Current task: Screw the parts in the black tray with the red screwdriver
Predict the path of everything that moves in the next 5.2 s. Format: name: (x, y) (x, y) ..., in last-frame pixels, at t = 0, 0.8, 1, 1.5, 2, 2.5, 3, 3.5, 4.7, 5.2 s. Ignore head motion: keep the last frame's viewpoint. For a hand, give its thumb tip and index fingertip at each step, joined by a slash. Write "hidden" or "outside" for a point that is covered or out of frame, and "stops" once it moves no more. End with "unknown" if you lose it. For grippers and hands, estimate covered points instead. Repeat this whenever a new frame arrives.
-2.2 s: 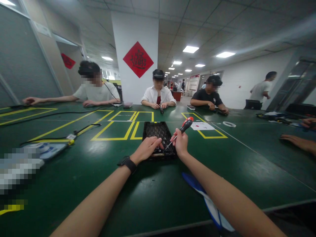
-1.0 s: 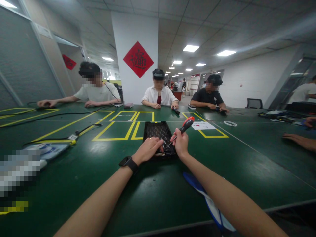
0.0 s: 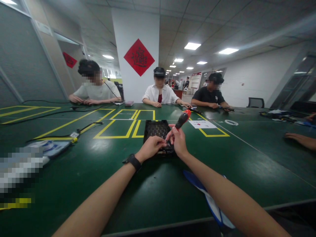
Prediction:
red and black screwdriver: (179, 125) (173, 123) (172, 123) stops

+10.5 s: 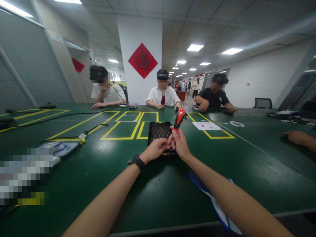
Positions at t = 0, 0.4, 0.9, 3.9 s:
red and black screwdriver: (177, 125) (175, 126) (174, 125) (147, 134)
left hand: (170, 147)/(171, 148) (170, 148)/(171, 149) (171, 147)/(171, 148) (147, 140)/(144, 146)

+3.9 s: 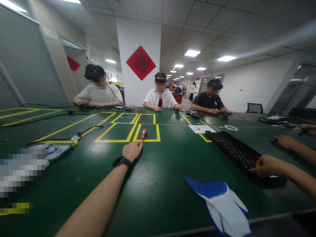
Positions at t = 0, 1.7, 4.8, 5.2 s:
black tray: hidden (239, 156) (237, 157) (207, 143)
small brass-colored metal part: hidden hidden (233, 151) (200, 138)

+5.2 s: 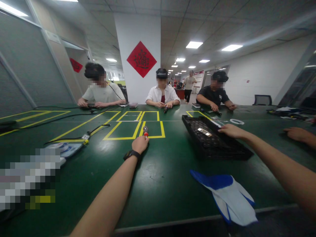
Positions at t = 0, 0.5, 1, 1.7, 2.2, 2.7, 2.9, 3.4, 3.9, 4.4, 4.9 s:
red and black screwdriver: (146, 134) (142, 130) (169, 123) (184, 138) stops
black tray: (212, 137) (165, 145) stops
small brass-colored metal part: (204, 132) (163, 140) (165, 142) (165, 142) (162, 138) (168, 135) (171, 137) (167, 138) (167, 135) (166, 137) (164, 137)
left hand: (148, 138)/(146, 142) (145, 134)/(144, 139) (164, 136)/(160, 138) (156, 141)/(156, 142) (159, 143)/(160, 143) (157, 142)/(157, 141) (158, 143)/(158, 143) (159, 143)/(159, 143) (162, 145)/(159, 145) (164, 140)/(163, 136) (154, 135)/(156, 129)
right hand: (218, 131)/(221, 135) (177, 137)/(177, 139) (166, 123)/(164, 124) (181, 137)/(187, 141) (165, 142)/(165, 139) (172, 137)/(172, 136) (172, 138)/(172, 138) (170, 139)/(170, 138) (171, 138)/(171, 138) (170, 139)/(169, 139) (167, 138)/(167, 140)

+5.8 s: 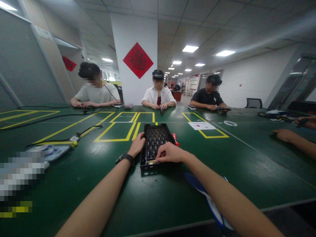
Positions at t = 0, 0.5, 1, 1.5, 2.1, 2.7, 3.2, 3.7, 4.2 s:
left hand: (144, 139)/(145, 132) (144, 141)/(146, 132) (144, 142)/(147, 132) (145, 141)/(149, 136) stops

